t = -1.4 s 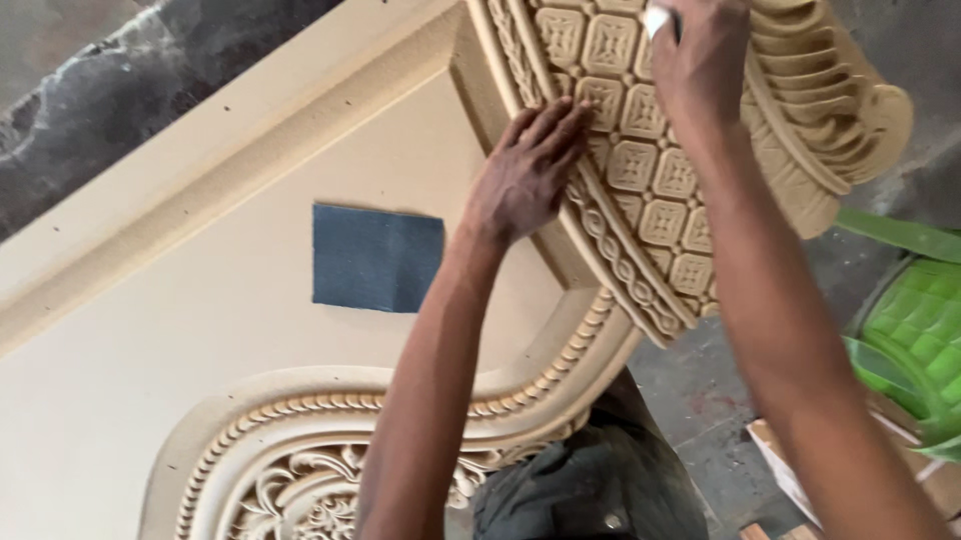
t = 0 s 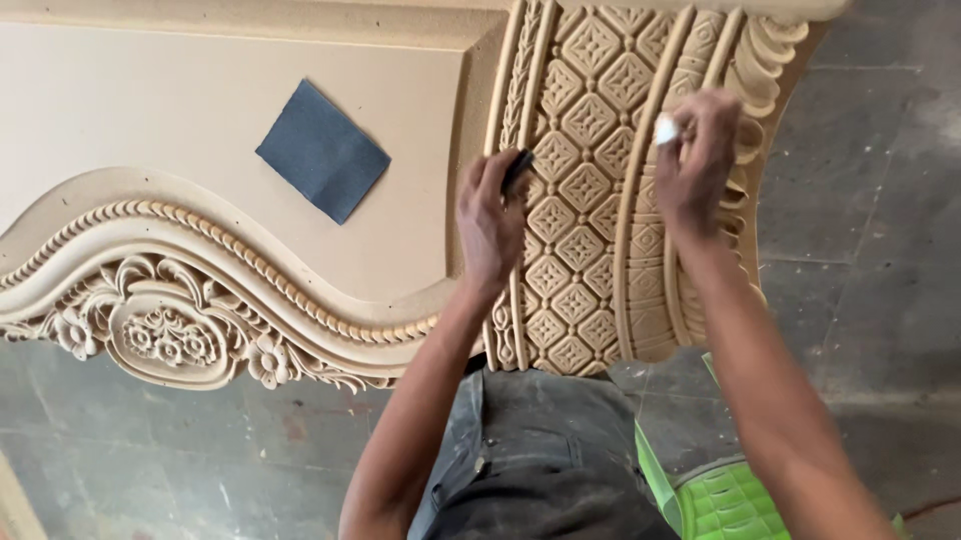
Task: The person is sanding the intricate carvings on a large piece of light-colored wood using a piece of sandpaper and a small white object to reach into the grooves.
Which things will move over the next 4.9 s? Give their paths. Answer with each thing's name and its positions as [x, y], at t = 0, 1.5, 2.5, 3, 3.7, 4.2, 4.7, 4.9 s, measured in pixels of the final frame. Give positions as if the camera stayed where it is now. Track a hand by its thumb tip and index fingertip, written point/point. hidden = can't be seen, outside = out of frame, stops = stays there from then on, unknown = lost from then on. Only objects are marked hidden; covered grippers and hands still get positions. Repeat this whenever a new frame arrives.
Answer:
small folded dark sandpaper piece: [517, 170] [542, 98] [532, 106] [527, 110] [545, 106] [555, 81] [566, 54] hidden
left hand: [524, 175]/[517, 160] [542, 102]/[535, 95] [552, 102]/[548, 98] [533, 112]/[532, 105] [545, 97]/[547, 103] [556, 70]/[553, 76] [573, 40]/[568, 46] [559, 82]/[562, 84]
right hand: [665, 107]/[675, 104] [659, 90]/[670, 58] [664, 87]/[677, 55] [661, 88]/[673, 51] [661, 79]/[676, 46] [661, 81]/[676, 49] [662, 83]/[677, 49] [661, 75]/[678, 38]

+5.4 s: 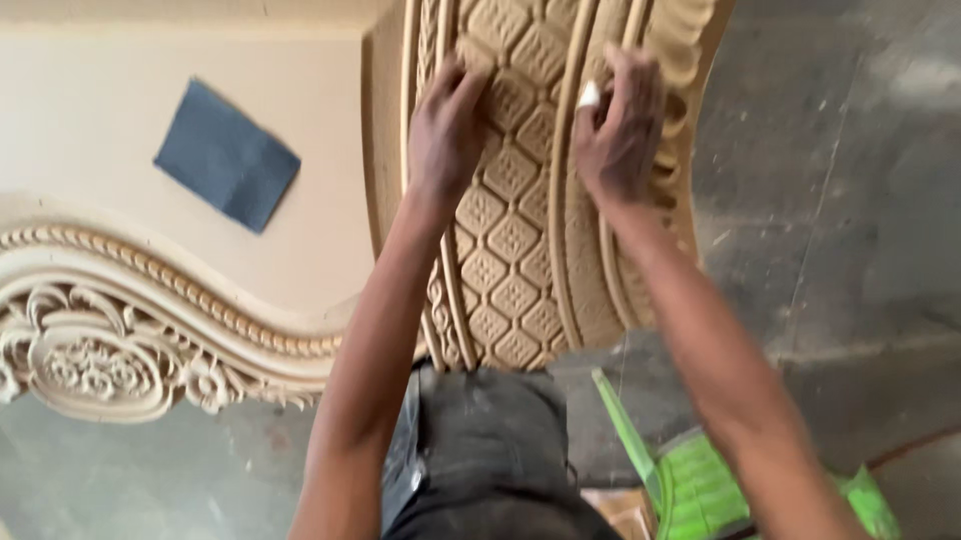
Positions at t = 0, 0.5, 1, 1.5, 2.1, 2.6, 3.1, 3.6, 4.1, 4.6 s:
left hand: [492, 100]/[487, 78] [504, 60]/[500, 61] [503, 61]/[503, 68] [505, 59]/[508, 73] [510, 43]/[511, 35] [522, 18]/outside [528, 18]/[528, 26] [531, 4]/outside outside/[545, 3] [547, 24]/[548, 18]
right hand: [601, 84]/[612, 47] [594, 89]/[606, 53] stops

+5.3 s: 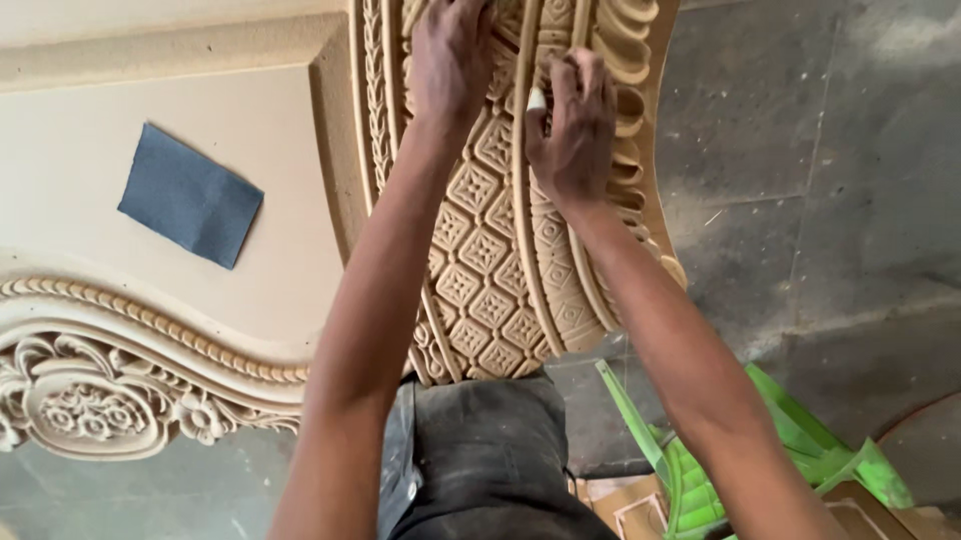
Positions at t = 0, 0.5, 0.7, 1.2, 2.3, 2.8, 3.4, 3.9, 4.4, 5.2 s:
small folded dark sandpaper piece: [488, 15] [422, 20] [390, 22] [410, 36] hidden hidden [410, 37] [416, 36] [417, 22] [432, 0]
left hand: outside [458, 2]/[458, 22] [390, 18]/[386, 15] [409, 37]/[411, 45] [375, 46]/[388, 63] [411, 18]/[408, 27] [414, 31]/[410, 33] [406, 24]/[409, 35] [410, 33]/[407, 10] unknown

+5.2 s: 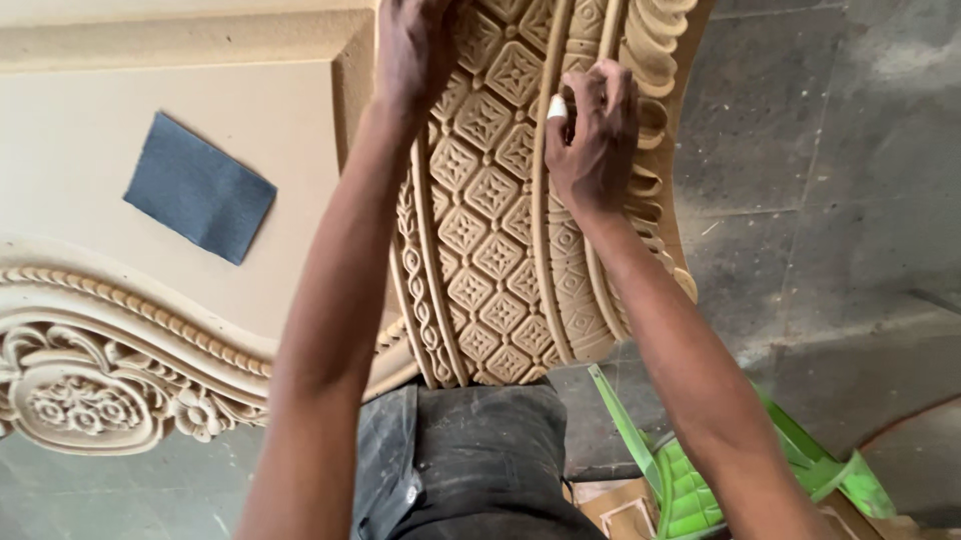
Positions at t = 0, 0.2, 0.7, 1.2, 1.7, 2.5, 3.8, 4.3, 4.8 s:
small folded dark sandpaper piece: [449, 16] [454, 10] [444, 93] [527, 161] [557, 43] outside [450, 53] [480, 64] [510, 75]
right hand: [568, 105]/[575, 83] [562, 107]/[569, 85] [548, 93]/[565, 70] [541, 125]/[550, 100] [538, 38]/[549, 31] [505, 7]/outside [462, 47]/[456, 44] [454, 34]/[433, 24] [524, 84]/[510, 79]

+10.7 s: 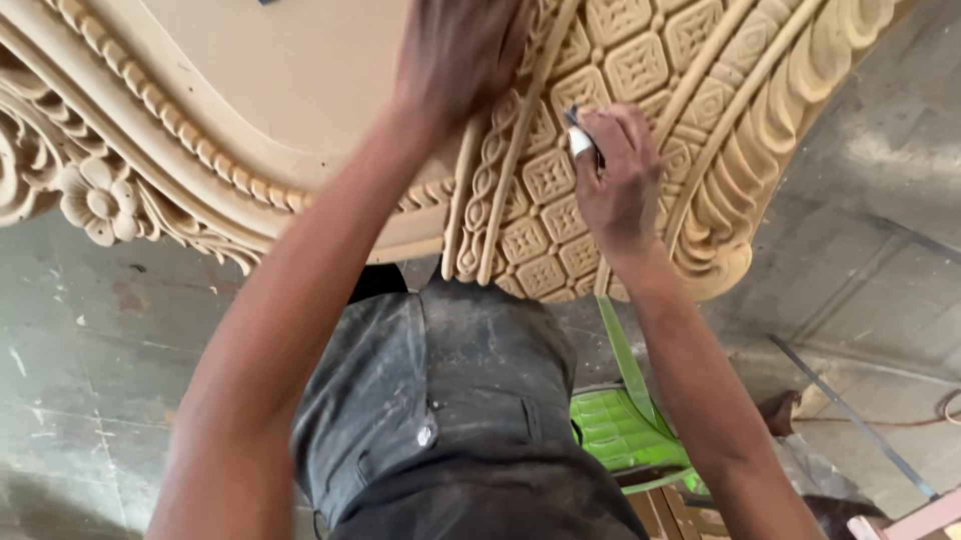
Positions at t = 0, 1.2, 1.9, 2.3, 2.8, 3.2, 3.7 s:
small folded dark sandpaper piece: [581, 129] [587, 178] [604, 225] [608, 252] [630, 230] [536, 198] [523, 168]
left hand: [531, 66]/outside [502, 104]/[501, 44] [477, 182]/[469, 121] [476, 172]/[468, 110] [470, 179]/[466, 124] [468, 178]/[466, 128] [461, 174]/[458, 124]
right hand: [580, 126]/[580, 111] [594, 200]/[592, 182] [612, 236]/[609, 221] [625, 251]/[623, 233] [619, 231]/[618, 212] [543, 205]/[543, 184] [540, 200]/[536, 174]

